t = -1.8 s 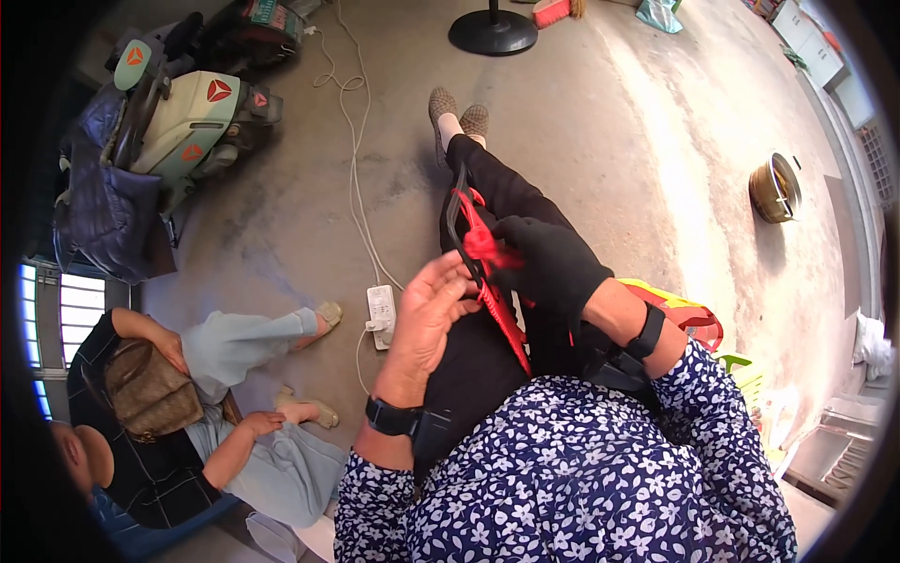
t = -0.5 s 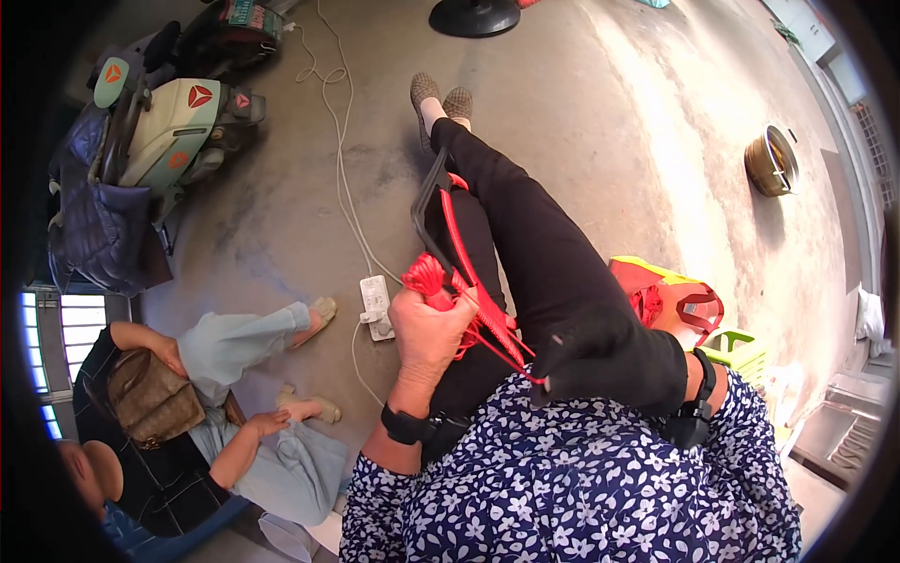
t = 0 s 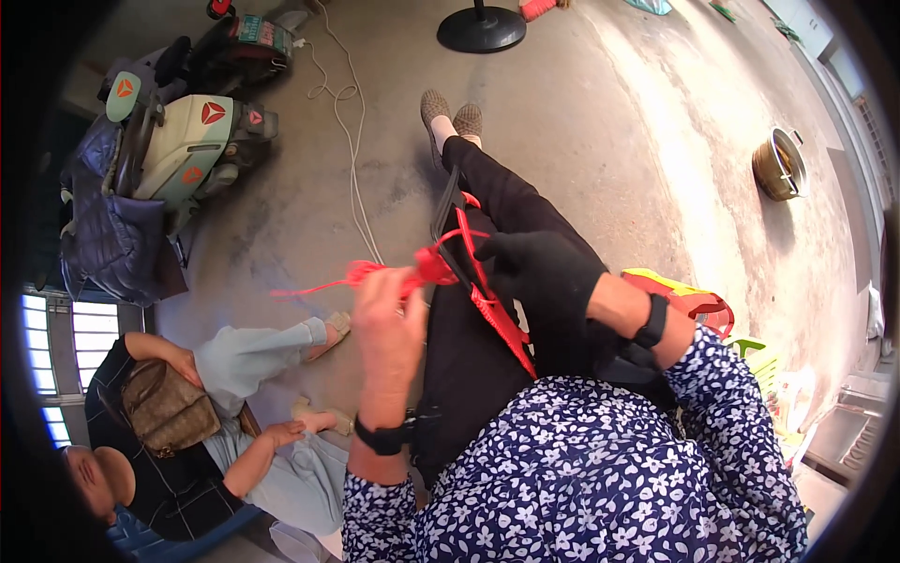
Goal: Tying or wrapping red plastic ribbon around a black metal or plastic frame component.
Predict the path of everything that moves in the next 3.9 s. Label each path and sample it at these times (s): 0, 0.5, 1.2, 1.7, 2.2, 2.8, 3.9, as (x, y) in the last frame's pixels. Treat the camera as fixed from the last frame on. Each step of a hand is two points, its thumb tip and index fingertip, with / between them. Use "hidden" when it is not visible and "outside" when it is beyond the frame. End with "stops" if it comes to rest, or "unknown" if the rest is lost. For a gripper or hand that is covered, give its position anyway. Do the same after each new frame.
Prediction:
red plastic ribbon bundle: (398, 276) (531, 238) (596, 229) (523, 298) (543, 315) (651, 198) (286, 396)
left hand: (412, 290)/(407, 270) (461, 321)/(470, 326) (499, 349)/(510, 363) (402, 342)/(430, 341) (425, 389)/(433, 399) (390, 351)/(414, 368) (217, 372)/(243, 372)
right hand: (499, 280)/(484, 255) (553, 219)/(541, 201) (577, 238)/(562, 203) (504, 307)/(500, 287) (525, 274)/(514, 286) (661, 150)/(641, 155) (429, 319)/(404, 243)

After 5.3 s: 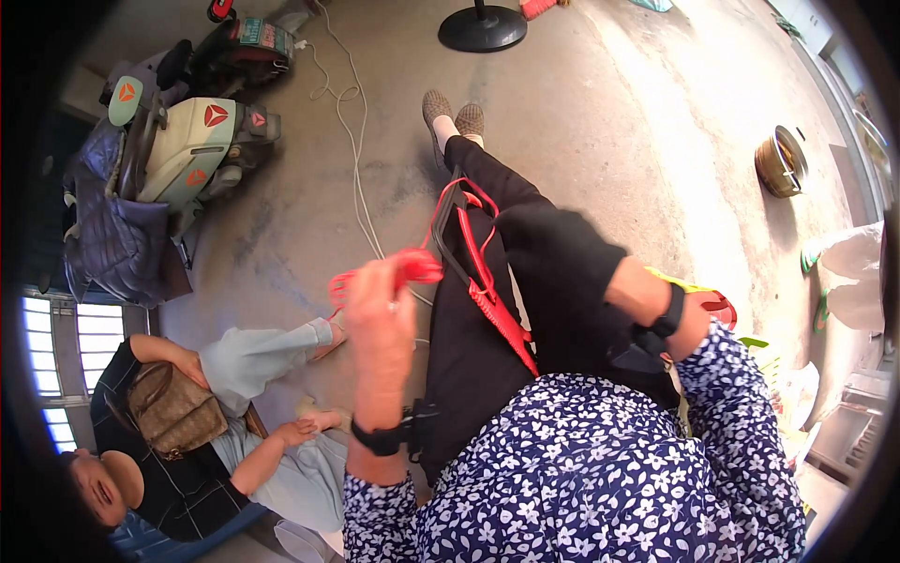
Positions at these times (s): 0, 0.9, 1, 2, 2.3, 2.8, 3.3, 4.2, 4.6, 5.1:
red plastic ribbon bundle: (387, 273) (634, 358) (651, 393) (506, 308) (491, 316) (482, 320) (491, 319) (515, 299) (526, 284) (521, 286)
black frame partly wrapped in red: (474, 279) (474, 279) (474, 279) (467, 288) (452, 287) (445, 292) (454, 292) (476, 284) (478, 268) (481, 272)
left hand: (398, 284)/(390, 262) (422, 317)/(467, 306) (403, 312)/(457, 303) (401, 333)/(407, 312) (437, 299)/(445, 289) (435, 320)/(443, 312) (360, 423)/(374, 431) (433, 425)/(441, 415) (450, 416)/(456, 409) (392, 327)/(377, 296)
right hand: (518, 248)/(504, 224) (666, 361)/(604, 345) (679, 427)/(622, 413) (497, 345)/(497, 310) (489, 354)/(489, 309) (484, 360)/(486, 316) (491, 358)/(497, 318) (505, 335)/(508, 305) (518, 316)/(515, 291) (519, 299)/(502, 273)

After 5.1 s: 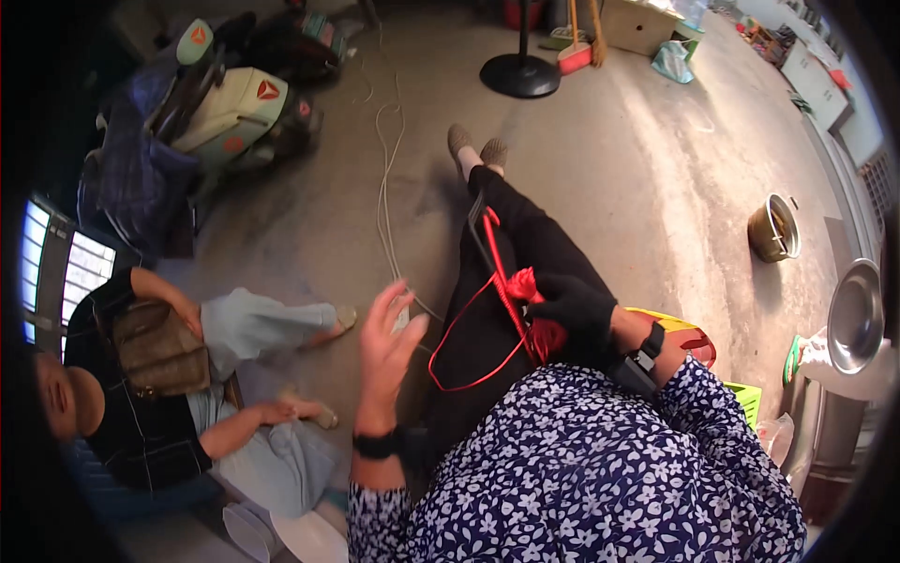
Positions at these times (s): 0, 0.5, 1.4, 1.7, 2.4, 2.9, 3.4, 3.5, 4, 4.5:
red plastic ribbon bundle: (532, 303) (583, 202) (270, 409) (297, 362) (403, 269) (512, 256) (633, 291) (583, 304) (575, 330) (500, 309)
left hand: (417, 315)/(405, 288) (437, 306)/(444, 262) (202, 397)/(244, 390) (292, 349)/(285, 335) (407, 278)/(395, 260) (468, 291)/(462, 276) (406, 291)/(426, 319) (397, 341)/(413, 366) (476, 314)/(474, 304) (427, 364)/(434, 367)
right hand: (529, 313)/(516, 290) (592, 190)/(584, 171) (476, 288)/(452, 250) (535, 361)/(527, 360) (563, 216)/(554, 199) (524, 263)/(517, 249) (644, 266)/(599, 274) (580, 266)/(560, 277) (553, 352)/(549, 336) (497, 324)/(483, 286)

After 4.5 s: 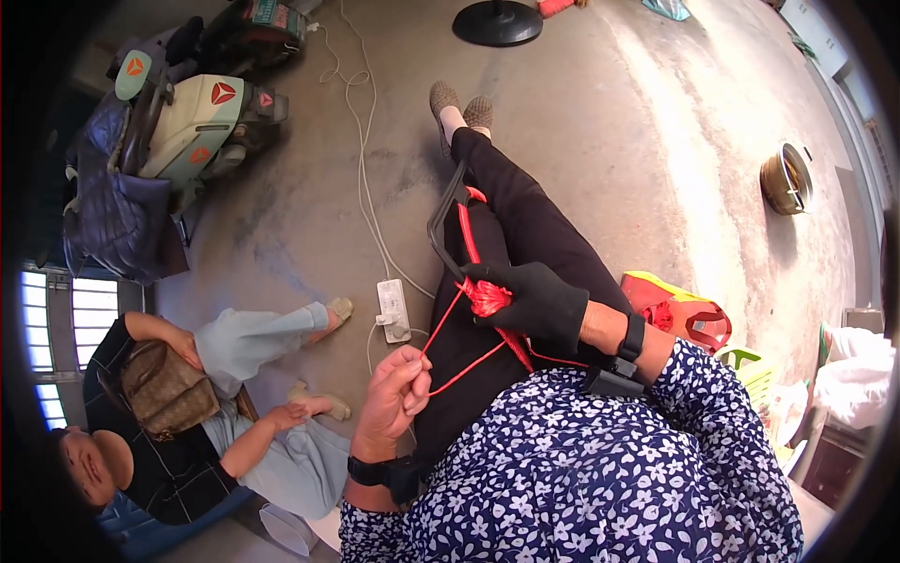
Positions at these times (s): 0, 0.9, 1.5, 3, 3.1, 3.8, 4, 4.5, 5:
red plastic ribbon bundle: (488, 298) (483, 241) (370, 359) (434, 287) (421, 292) (489, 241) (569, 232) (493, 301) (633, 221)
left hand: (414, 363)/(421, 365) (459, 273)/(466, 248) (333, 347)/(356, 331) (466, 293)/(445, 259) (443, 298)/(422, 262) (448, 275)/(444, 256) (450, 297)/(470, 295) (405, 347)/(432, 346) (373, 343)/(406, 335)
right hand: (484, 317)/(467, 273) (496, 249)/(502, 210) (482, 276)/(471, 216) (557, 361)/(553, 354) (552, 308)/(549, 285) (494, 241)/(481, 229) (578, 273)/(544, 262) (487, 316)/(491, 295) (621, 171)/(598, 182)

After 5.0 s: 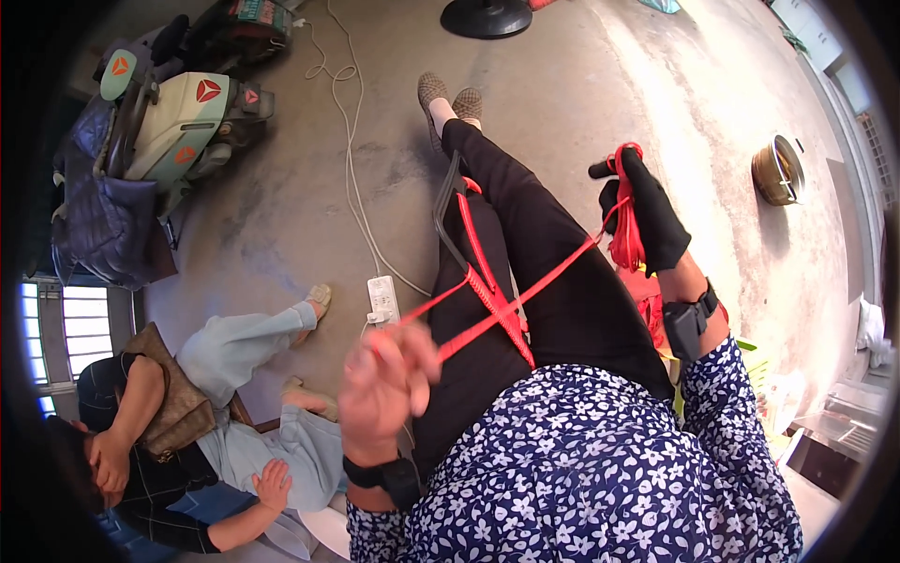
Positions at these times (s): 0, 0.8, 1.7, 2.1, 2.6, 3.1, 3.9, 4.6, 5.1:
red plastic ribbon bundle: (626, 211) (312, 334) (424, 281) (354, 262) (488, 216) (371, 328) (347, 346) (368, 331) (383, 344)
left hand: (364, 348)/(398, 338) (246, 341)/(265, 316) (465, 287)/(441, 278) (363, 277)/(354, 252) (436, 302)/(401, 254) (358, 432)/(282, 373) (339, 449)/(274, 407) (354, 437)/(331, 404) (361, 429)/(349, 401)
right hand: (612, 160)/(588, 173) (470, 252)/(462, 178) (598, 368)/(587, 393) (524, 222)/(516, 195) (517, 236)/(504, 220) (415, 376)/(326, 292) (385, 389)/(314, 319) (392, 381)/(347, 316) (400, 387)/(366, 340)

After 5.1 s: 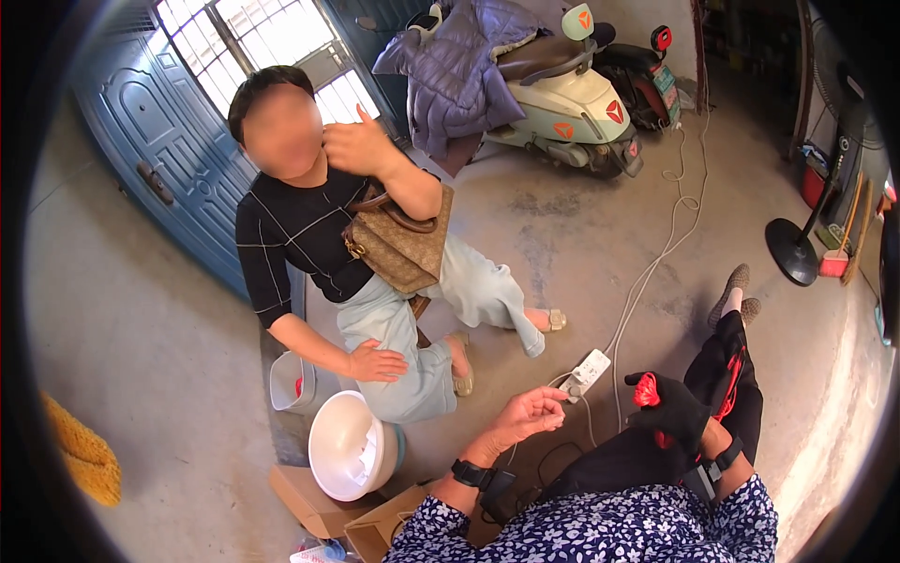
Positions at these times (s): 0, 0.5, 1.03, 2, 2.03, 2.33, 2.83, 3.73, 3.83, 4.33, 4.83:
red plastic ribbon bundle: (647, 393) (650, 397) (661, 437) (669, 442) (669, 443) (670, 443) (669, 442) (761, 503) (748, 484) (736, 465) (738, 465)
left hand: (560, 420)/(567, 398) (574, 435)/(584, 418) (585, 442)/(593, 428) (611, 453)/(602, 456) (611, 452)/(602, 455) (609, 452)/(601, 456) (608, 452)/(599, 456) (665, 349)/(669, 336) (627, 281)/(610, 251) (465, 115)/(424, 112) (470, 129)/(431, 123)
right hand: (630, 423)/(633, 380) (632, 420)/(634, 390) (649, 461)/(654, 444) (651, 459)/(658, 455) (651, 459)/(658, 455) (651, 458)/(657, 453) (650, 457)/(656, 452) (754, 493)/(751, 486) (746, 475)/(743, 464) (731, 463)/(732, 450) (738, 458)/(735, 450)

